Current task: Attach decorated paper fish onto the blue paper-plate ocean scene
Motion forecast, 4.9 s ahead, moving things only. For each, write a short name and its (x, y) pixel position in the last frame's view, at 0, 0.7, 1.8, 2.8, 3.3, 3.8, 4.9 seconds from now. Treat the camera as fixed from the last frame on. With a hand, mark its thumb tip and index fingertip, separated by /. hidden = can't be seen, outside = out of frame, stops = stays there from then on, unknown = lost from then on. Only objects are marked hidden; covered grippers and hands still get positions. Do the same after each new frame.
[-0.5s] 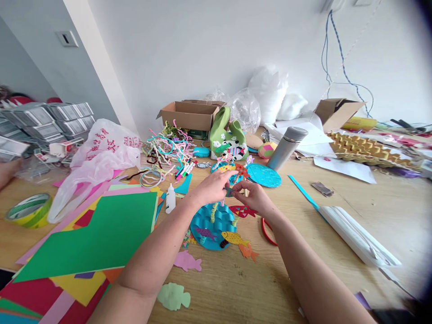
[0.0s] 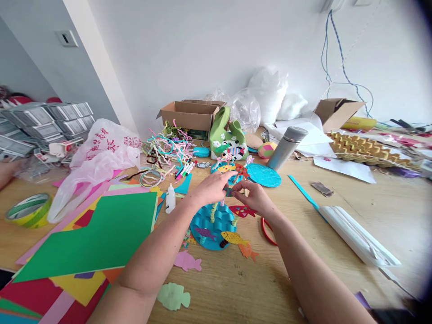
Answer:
left hand: (223, 190)/(238, 174) (224, 189)/(238, 174) (233, 175)/(235, 166) (225, 184)/(235, 174) stops
right hand: (232, 192)/(233, 194) (232, 192)/(232, 194) (237, 183)/(232, 191) (229, 189)/(228, 184) (229, 191)/(224, 184) stops

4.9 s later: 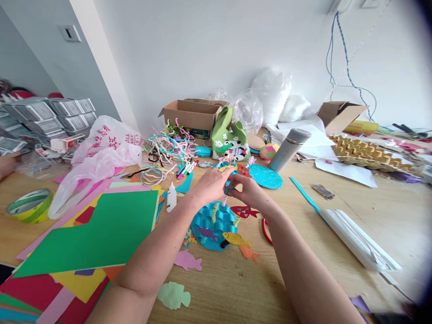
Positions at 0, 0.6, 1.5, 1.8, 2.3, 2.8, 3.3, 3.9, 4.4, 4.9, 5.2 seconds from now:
left hand: (224, 185)/(235, 169) (224, 186)/(235, 169) (223, 185)/(235, 169) (225, 186)/(235, 170) (223, 185)/(235, 170) (223, 186)/(235, 170) (224, 186)/(235, 171) (219, 186)/(235, 171) (232, 167)/(235, 142) (202, 142)/(198, 107) (163, 183)/(158, 137)
right hand: (230, 191)/(223, 183) (229, 190)/(223, 183) (230, 190)/(224, 182) (230, 189)/(223, 183) (229, 191)/(223, 184) (230, 190)/(223, 183) (230, 189)/(225, 182) (239, 173)/(238, 171) (260, 160)/(258, 160) (352, 155)/(344, 155) unknown

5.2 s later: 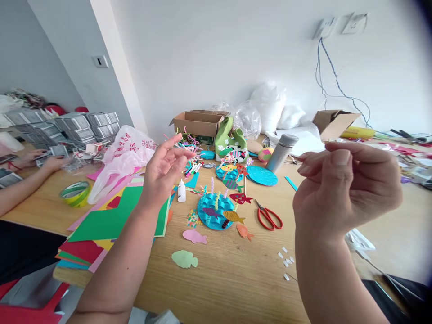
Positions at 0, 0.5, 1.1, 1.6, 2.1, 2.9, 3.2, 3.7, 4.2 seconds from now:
light green polka-dot paper fish: (184, 259) (184, 259) (184, 259) (184, 259) (183, 255) (193, 248) (193, 246) (178, 221) (169, 206)
left hand: (187, 160)/(183, 137) (171, 200)/(166, 182) (172, 203)/(168, 189) (172, 204)/(169, 190) (171, 204)/(169, 190) (186, 235)/(187, 234) (186, 236)/(185, 234) (167, 217)/(167, 214) (157, 207)/(157, 205)
right hand: (336, 153)/(331, 150) (310, 210)/(307, 206) (214, 260)/(210, 254) (188, 271)/(189, 262) (191, 263)/(194, 270) (196, 245)/(198, 254) (198, 241)/(200, 249) (248, 231)/(242, 227) (244, 252)/(237, 244)

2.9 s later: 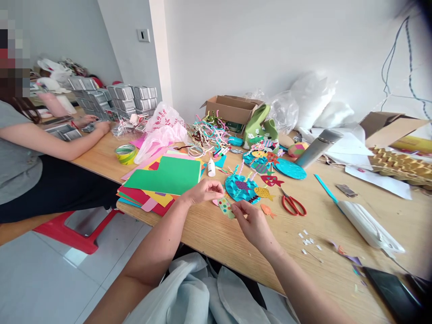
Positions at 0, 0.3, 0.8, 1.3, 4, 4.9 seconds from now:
light green polka-dot paper fish: (227, 209) (228, 207) (218, 185) (209, 173) (210, 172) (225, 219)
pink paper fish with yellow-green stripes: (216, 202) (216, 202) (216, 202) (216, 202) (228, 194) (230, 196)
left hand: (226, 196)/(223, 197) (226, 196)/(222, 196) (211, 178)/(209, 177) (202, 171)/(201, 169) (202, 169)/(200, 169) (221, 212)/(220, 210)
right hand: (232, 206)/(231, 214) (235, 202)/(234, 210) (294, 195)/(283, 195) (289, 209)/(280, 205) (204, 260)/(183, 268) (246, 213)/(245, 220)

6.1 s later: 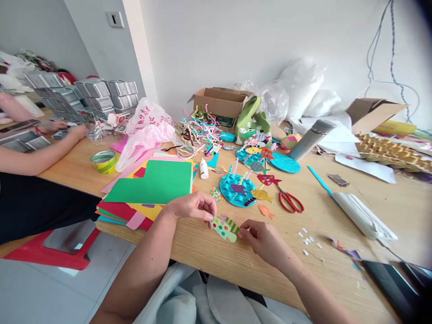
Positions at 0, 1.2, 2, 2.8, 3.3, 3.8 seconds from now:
light green polka-dot paper fish: (223, 229) (221, 218) (223, 223) (225, 218) (214, 233) (213, 236)
orange paper fish with geometric pattern: (265, 212) (266, 217) (257, 225) (286, 185) (289, 186) (266, 192)
left hand: (216, 222)/(213, 218) (211, 212)/(209, 209) (217, 218)/(213, 215) (218, 215)/(215, 213) (201, 232)/(208, 231) (207, 205)/(213, 200)
right hand: (241, 227)/(240, 235) (272, 218)/(272, 223) (265, 224)/(264, 234) (294, 186)/(294, 187) (296, 191)/(295, 192) (277, 168)/(276, 171)

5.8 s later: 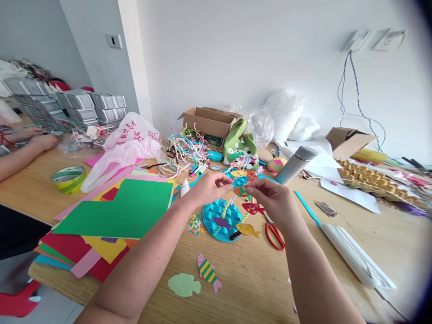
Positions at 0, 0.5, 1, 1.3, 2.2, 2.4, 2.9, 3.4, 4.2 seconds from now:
orange paper fish with geometric pattern: (242, 186) (242, 190) (240, 191) (239, 191) (235, 193) (234, 193) stops
left hand: (234, 187)/(234, 185) (232, 188)/(234, 191) (227, 188)/(233, 180) (232, 187)/(234, 192) (234, 184)/(235, 197) (233, 185)/(237, 185) (226, 200)/(236, 186) stops
right hand: (246, 188)/(246, 189) (246, 191)/(249, 187) (240, 196)/(242, 199) (238, 200)/(240, 203) (232, 204)/(235, 205) (232, 202)/(235, 204) (233, 201)/(234, 202) stops

